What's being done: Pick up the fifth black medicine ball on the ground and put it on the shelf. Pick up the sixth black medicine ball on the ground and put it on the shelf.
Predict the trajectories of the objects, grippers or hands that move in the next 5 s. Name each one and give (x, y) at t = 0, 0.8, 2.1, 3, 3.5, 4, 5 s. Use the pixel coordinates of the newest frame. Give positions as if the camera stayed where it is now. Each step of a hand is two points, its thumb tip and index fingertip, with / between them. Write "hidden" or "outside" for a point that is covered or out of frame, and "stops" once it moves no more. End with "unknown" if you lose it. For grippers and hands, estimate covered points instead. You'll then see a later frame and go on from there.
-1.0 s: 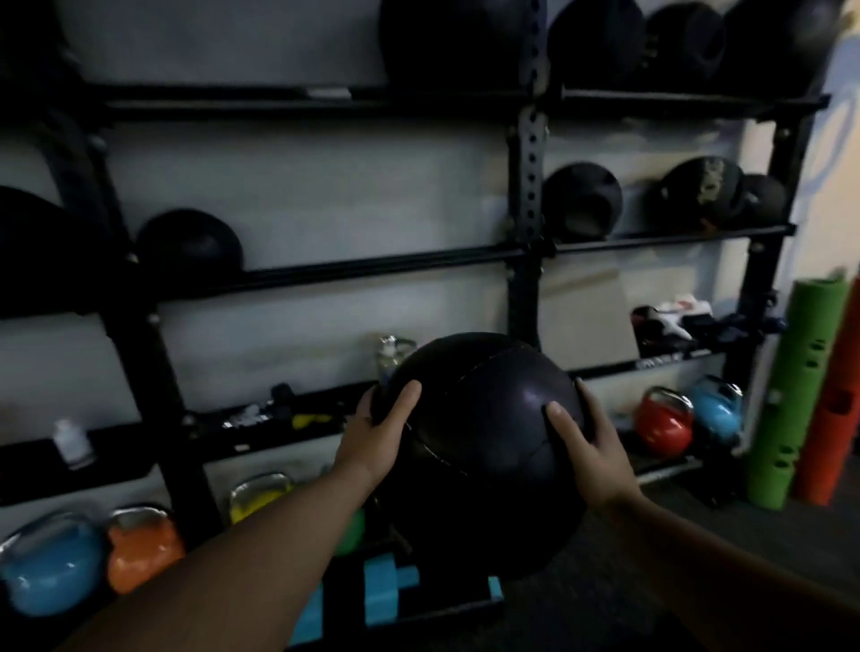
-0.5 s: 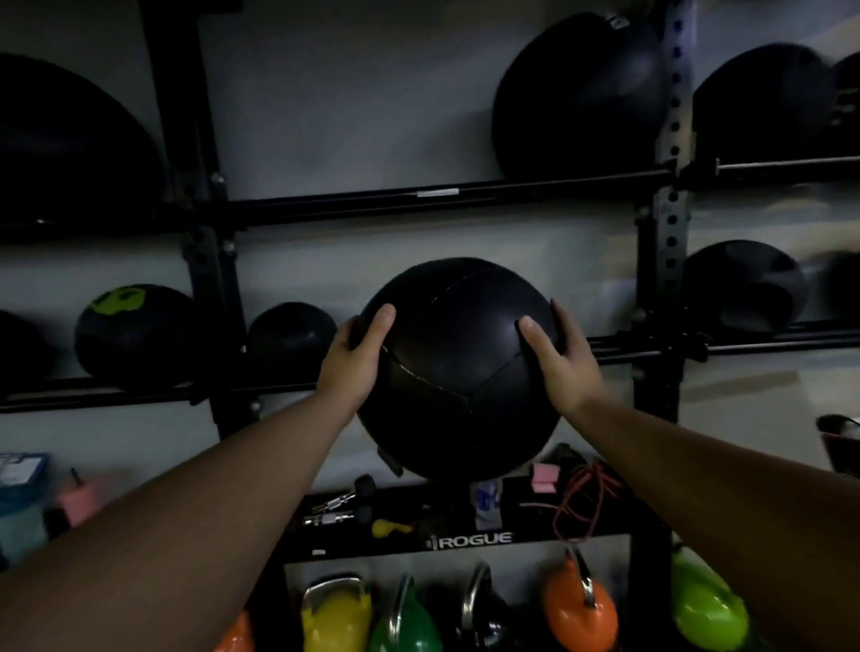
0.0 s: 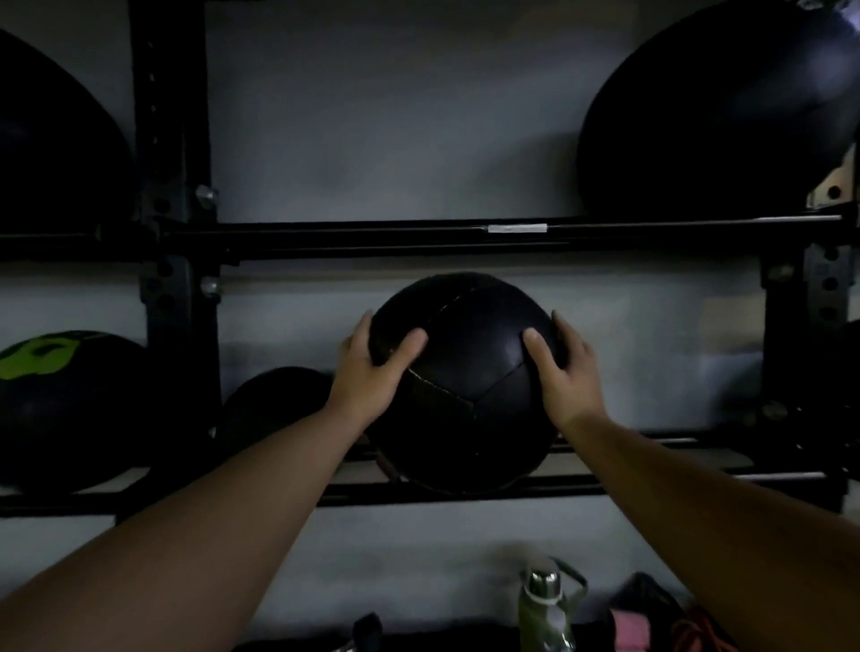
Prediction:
black medicine ball: (465, 383) (442, 382) stops
left hand: (428, 334)/(392, 314) (403, 441)/(370, 391) unknown
right hand: (526, 330)/(551, 314) (504, 420)/(533, 374) unknown

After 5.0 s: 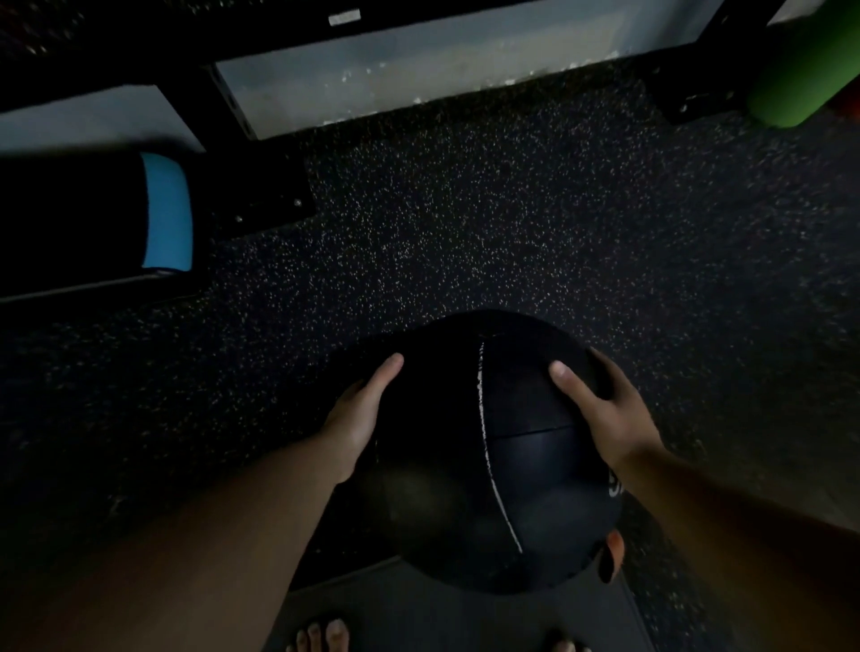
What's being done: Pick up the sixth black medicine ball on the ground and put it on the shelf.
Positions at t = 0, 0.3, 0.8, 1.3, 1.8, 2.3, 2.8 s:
black medicine ball with white seam: (494, 450) (467, 364) hidden hidden hidden hidden hidden
left hand: (402, 347)/(395, 363) (344, 202)/(340, 241) unknown
right hand: (556, 371)/(577, 342) (577, 225)/(599, 205) unknown

